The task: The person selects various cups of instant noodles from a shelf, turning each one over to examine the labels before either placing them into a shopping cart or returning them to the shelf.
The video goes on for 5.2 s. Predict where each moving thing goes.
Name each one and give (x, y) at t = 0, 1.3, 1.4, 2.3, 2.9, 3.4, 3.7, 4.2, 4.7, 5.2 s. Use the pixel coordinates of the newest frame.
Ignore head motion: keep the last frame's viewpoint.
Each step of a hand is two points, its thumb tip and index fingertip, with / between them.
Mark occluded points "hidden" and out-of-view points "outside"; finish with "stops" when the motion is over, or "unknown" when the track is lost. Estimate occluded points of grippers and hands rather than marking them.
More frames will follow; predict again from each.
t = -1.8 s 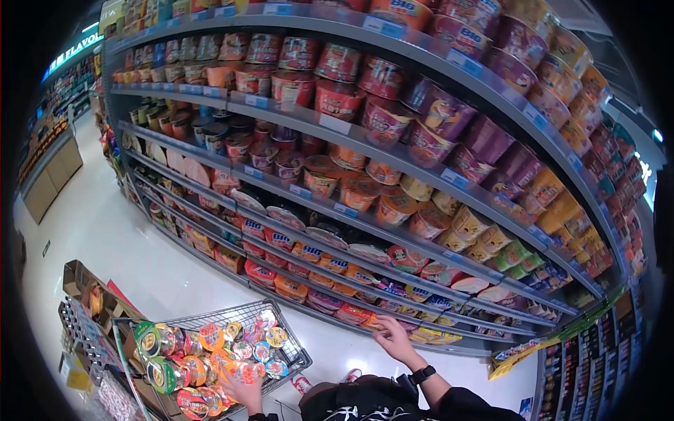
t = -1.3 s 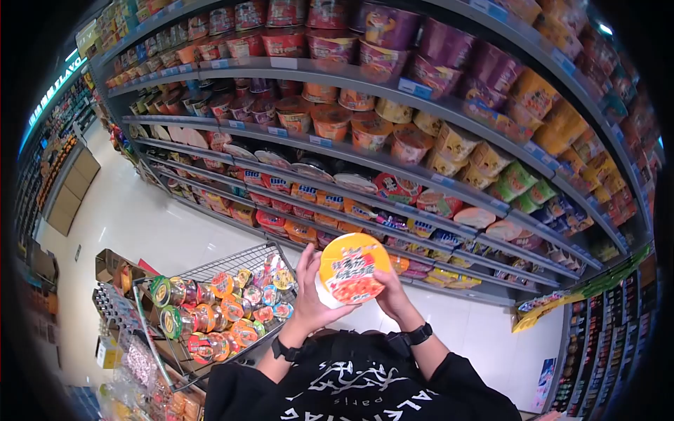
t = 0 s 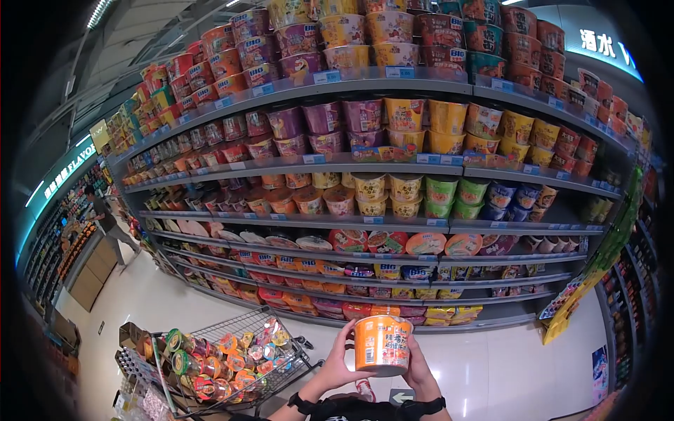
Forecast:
orange instant noodle cup: (382, 344) (379, 305) (377, 300) (330, 276) (344, 252) (348, 257) (337, 254) (326, 236) (329, 198) (327, 187)
left hand: (377, 375)/(354, 321) (367, 326)/(349, 282) (364, 322)/(346, 279) (297, 271)/(318, 259) (314, 256)/(315, 233) (337, 284)/(334, 259) (333, 283)/(326, 258) (323, 256)/(300, 235) (321, 210)/(306, 192) (328, 204)/(321, 191)
right hand: (411, 335)/(394, 329) (406, 296)/(388, 295) (400, 291)/(387, 288) (350, 282)/(342, 275) (341, 284)/(361, 248) (352, 292)/(356, 265) (345, 270)/(345, 254) (326, 259)/(345, 229) (327, 216)/(345, 195) (327, 201)/(341, 189)

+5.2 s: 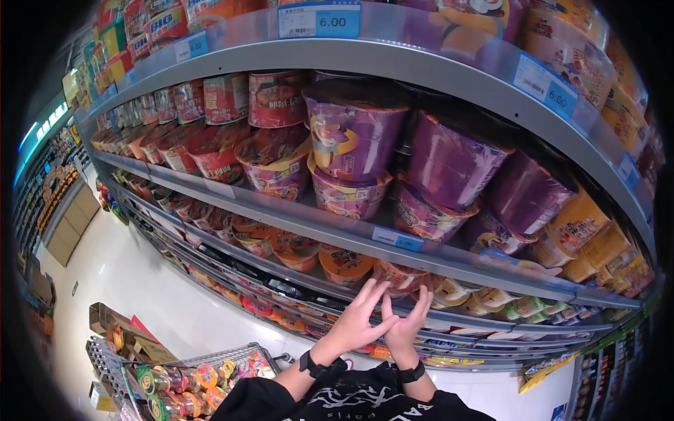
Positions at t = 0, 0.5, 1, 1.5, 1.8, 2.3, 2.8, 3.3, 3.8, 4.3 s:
green instant noodle cup: (161, 407) (161, 407) (161, 407) (161, 407) (161, 407) (161, 407) (161, 407) (170, 416) stops
left hand: (396, 321)/(384, 282) (325, 363)/(317, 342) outside/(289, 410) outside outside outside/(185, 417) (163, 410)/(138, 403) (165, 413)/(155, 417) outside/(165, 419) (162, 419)/outside
right hand: (389, 300)/(419, 285) (359, 317)/(362, 305) (310, 395)/(306, 392) outside (236, 401)/(227, 392) (228, 388)/(221, 377) outside/(231, 414) outside outside outside

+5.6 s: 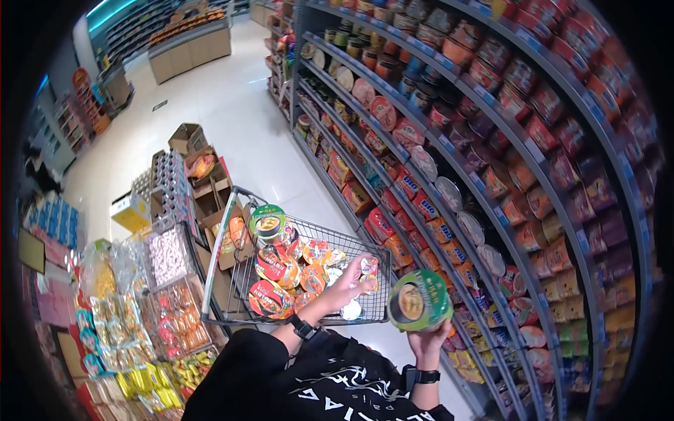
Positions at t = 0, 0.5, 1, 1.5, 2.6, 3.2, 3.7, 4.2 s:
green instant noodle cup: (419, 301) (488, 345) (515, 377) (496, 384) outside outside outside hidden
green instant noodle cup: (269, 224) (272, 221) (350, 301) (457, 389) outside outside outside outside
left hand: (372, 286)/(365, 257) (286, 231)/(255, 206) (358, 279)/(353, 245) (456, 404)/(475, 372) outside outside outside outside
right hand: (449, 321)/(429, 298) (509, 366)/(502, 339) (525, 403)/(527, 374) (503, 406)/(504, 385) outside outside outside unknown

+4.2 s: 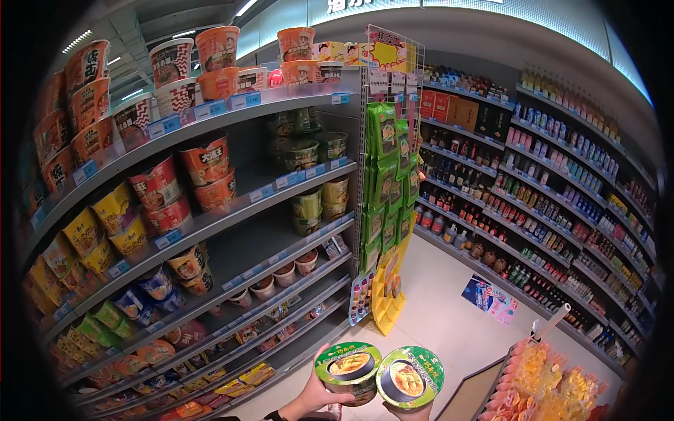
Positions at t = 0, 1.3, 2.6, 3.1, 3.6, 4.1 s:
green instant noodle cup: (410, 379) (378, 232) (409, 208) (402, 195) (377, 130) (348, 125)
green instant noodle cup: (349, 370) (337, 243) (342, 258) (315, 235) (317, 138) (306, 133)
left hand: (354, 398)/(326, 345) (356, 258)/(327, 246) (332, 265)/(318, 257) (304, 242)/(307, 232) (329, 159)/(296, 130) (316, 142)/(286, 122)
right hand: (385, 398)/(410, 372) (385, 253)/(378, 235) (429, 204)/(410, 203) (422, 194)/(399, 197) (374, 150)/(399, 124) (341, 131)/(365, 109)

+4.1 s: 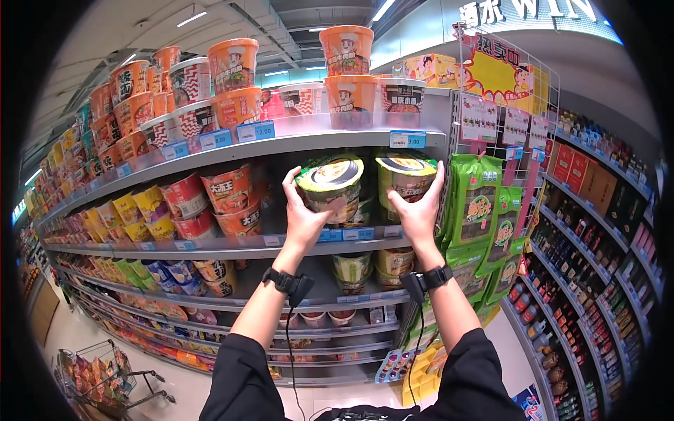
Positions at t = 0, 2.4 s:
left hand: (341, 203)/(303, 166) outside
right hand: (392, 192)/(442, 163) (171, 352)/(168, 348)

